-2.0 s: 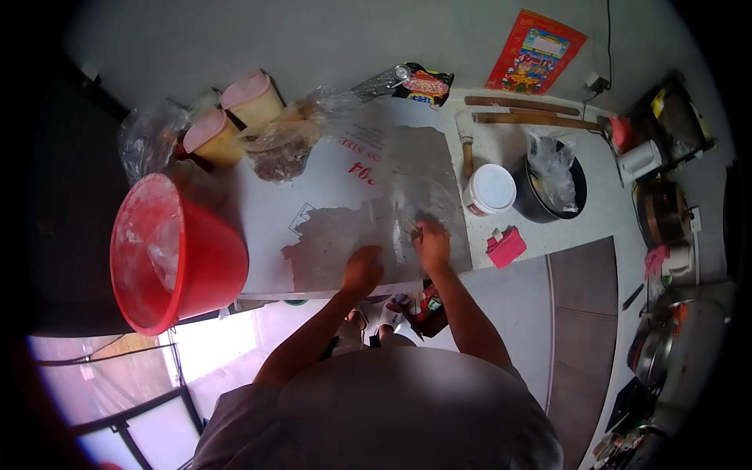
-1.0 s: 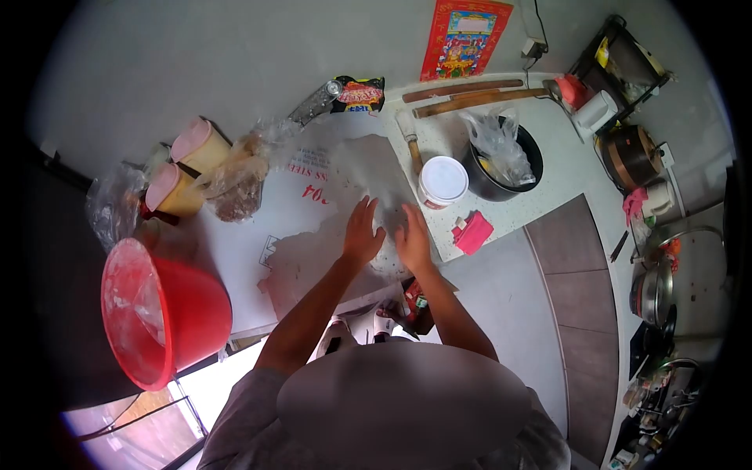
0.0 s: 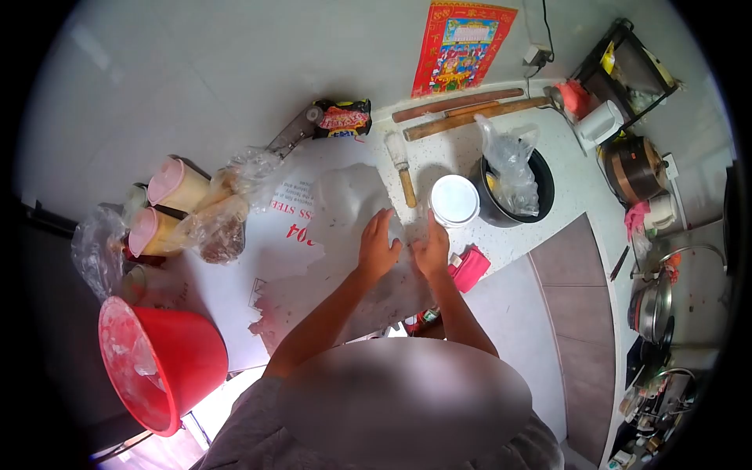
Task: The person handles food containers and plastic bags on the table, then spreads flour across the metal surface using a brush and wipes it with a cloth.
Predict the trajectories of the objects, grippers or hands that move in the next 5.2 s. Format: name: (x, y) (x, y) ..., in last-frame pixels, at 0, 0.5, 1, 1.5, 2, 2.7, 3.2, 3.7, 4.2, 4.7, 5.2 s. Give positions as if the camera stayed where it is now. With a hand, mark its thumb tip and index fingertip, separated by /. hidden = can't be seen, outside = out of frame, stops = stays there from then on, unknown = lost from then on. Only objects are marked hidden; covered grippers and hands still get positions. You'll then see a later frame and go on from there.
wooden-handled brush with white bristles: (402, 168) (402, 167) (386, 198) (377, 275) (397, 297) (406, 250) (392, 289) (412, 294) (429, 287) (397, 281) (336, 287)
left hand: (395, 240)/(389, 209) (377, 233)/(372, 208) (357, 260)/(351, 237) (332, 287)/(327, 267) (361, 293)/(356, 276) (353, 333)/(344, 319) (343, 341)/(333, 328) (353, 345)/(343, 331) (364, 343)/(354, 330) (335, 354)/(321, 341) (278, 366)/(267, 356)
right hand: (416, 242)/(431, 211) (403, 209)/(404, 188) (403, 230)/(405, 224) (399, 288)/(397, 276) (416, 300)/(413, 290) (432, 263)/(429, 246) (421, 303)/(414, 287) (438, 312)/(434, 298) (448, 313)/(446, 297) (414, 302)/(413, 286) (352, 314)/(349, 297)

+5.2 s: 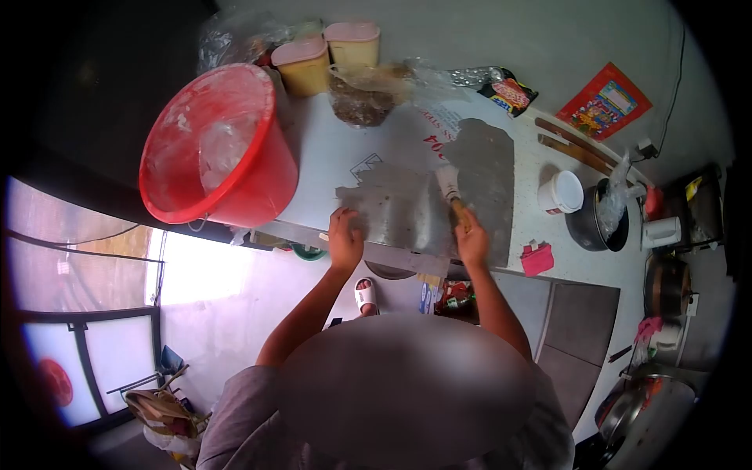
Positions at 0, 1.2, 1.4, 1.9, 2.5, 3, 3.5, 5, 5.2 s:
wooden-handled brush with white bristles: (452, 196) (412, 220) (375, 266) (404, 246) (457, 220) (433, 188) (453, 162) (463, 123) (507, 130)
left hand: (354, 231)/(354, 214) (355, 244)/(355, 231) (357, 244)/(357, 230) (377, 240)/(379, 226) (422, 232)/(428, 217) (408, 198)/(408, 170) (423, 184)/(427, 159) (445, 170)/(443, 146) (445, 174)/(443, 146)
right hand: (454, 225)/(460, 210) (428, 249)/(430, 231) (395, 280)/(392, 264) (427, 272)/(427, 255) (472, 249)/(475, 234) (441, 220)/(443, 200) (463, 192)/(466, 174) (473, 141)/(473, 131) (510, 146)/(513, 140)

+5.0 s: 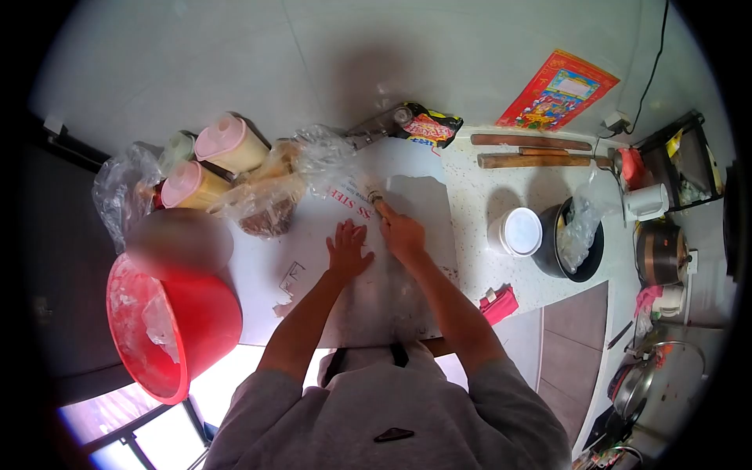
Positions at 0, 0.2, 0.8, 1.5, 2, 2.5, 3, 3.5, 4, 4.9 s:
wooden-handled brush with white bristles: (375, 197) (434, 179) (431, 211) (336, 281) (313, 296) (270, 291) (333, 285) (343, 295) (360, 275) (412, 249)
left hand: (371, 256)/(363, 227) (372, 259)/(362, 227) (317, 274)/(316, 260) (314, 301)/(309, 282) (298, 313)/(293, 294) (294, 320)/(292, 303) (283, 322)/(272, 305) (289, 323)/(283, 305) (313, 316)/(310, 296) (352, 300)/(354, 283)
right hand: (391, 218)/(390, 201) (440, 201)/(444, 188) (431, 240)/(435, 223) (360, 301)/(357, 283) (335, 319)/(329, 304) (294, 309)/(282, 295) (345, 313)/(342, 294) (356, 324)/(353, 308) (372, 303)/(375, 287) (422, 271)/(423, 266)

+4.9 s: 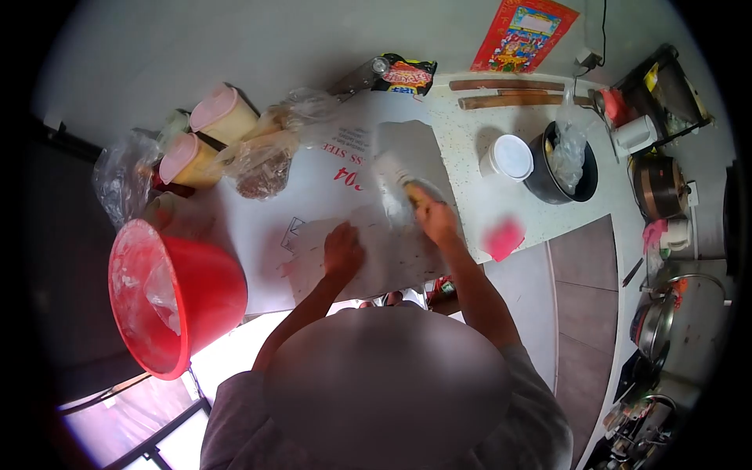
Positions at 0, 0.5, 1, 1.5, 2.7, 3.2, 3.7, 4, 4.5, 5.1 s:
wooden-handled brush with white bristles: (407, 184) (475, 200) (442, 241) (491, 251) (516, 231) (507, 219) (467, 223) (458, 233) (348, 281) (436, 225)
left hand: (355, 246)/(354, 228) (372, 245)/(371, 227) (361, 252)/(360, 240) (361, 285)/(354, 270) (420, 295)/(416, 274) (413, 296)/(408, 278) (383, 286)/(380, 272) (369, 287)/(364, 271) (332, 300)/(329, 285) (317, 305)/(315, 295)
right hand: (421, 205)/(421, 202) (481, 224)/(483, 213) (466, 264)/(465, 249) (494, 276)/(497, 259) (520, 234)/(518, 226) (523, 228)/(519, 218) (478, 250)/(480, 233) (468, 260)/(469, 243) (377, 296)/(366, 282) (429, 248)/(435, 232)

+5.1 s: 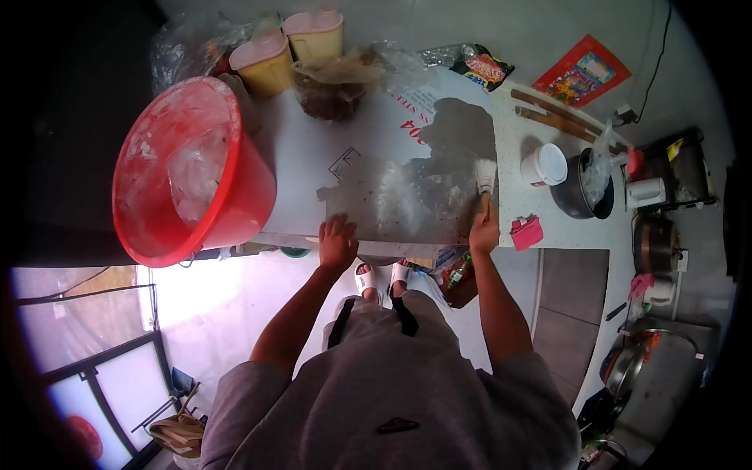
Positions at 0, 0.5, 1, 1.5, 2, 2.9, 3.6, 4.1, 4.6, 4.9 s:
wooden-handled brush with white bristles: (485, 193) (502, 174) (511, 151) (506, 136) (486, 116) (453, 173) (471, 196) (468, 235) (489, 260) (497, 266)
left hand: (350, 238)/(352, 227) (376, 223)/(377, 208) (405, 201)/(407, 183) (409, 185)/(406, 157) (414, 172)/(401, 150) (412, 203)/(411, 182) (396, 236)/(403, 217) (390, 243)/(397, 230) (406, 255)/(415, 231) (405, 255)/(415, 233)
right hand: (474, 211)/(481, 200) (501, 187)/(506, 178) (511, 166)/(513, 160) (510, 155)/(513, 144) (490, 131)/(492, 121) (470, 200)/(470, 186) (480, 221)/(481, 209) (481, 262)/(483, 246) (482, 287)/(488, 275) (490, 290)/(499, 280)

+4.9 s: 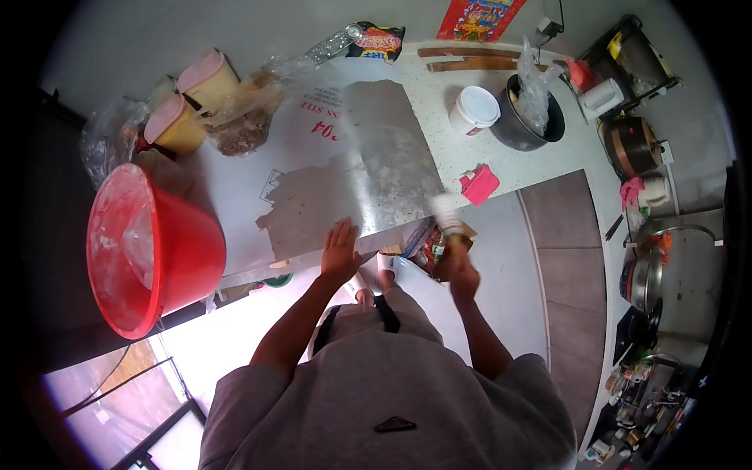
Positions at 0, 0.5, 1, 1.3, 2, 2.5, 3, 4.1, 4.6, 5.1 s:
wooden-handled brush with white bristles: (452, 230) (394, 224) (348, 271) (377, 201) (303, 247) (280, 227) (274, 208) (261, 268) (270, 240) (278, 242)
left hand: (355, 253)/(356, 228) (339, 257)/(338, 236) (309, 267)/(304, 249) (298, 275)/(292, 257) (290, 283)/(266, 264) (292, 290)/(263, 277) (286, 297)/(259, 291) (268, 292)/(244, 284) (280, 284)/(256, 273) (289, 276)/(263, 265)
right hand: (455, 257)/(460, 244) (407, 252)/(406, 238) (367, 282)/(358, 272) (388, 227)/(388, 211) (331, 252)/(322, 238) (307, 233)/(295, 222) (294, 221)/(285, 207) (286, 265)/(274, 255) (297, 238)/(284, 230) (305, 249)/(287, 240)

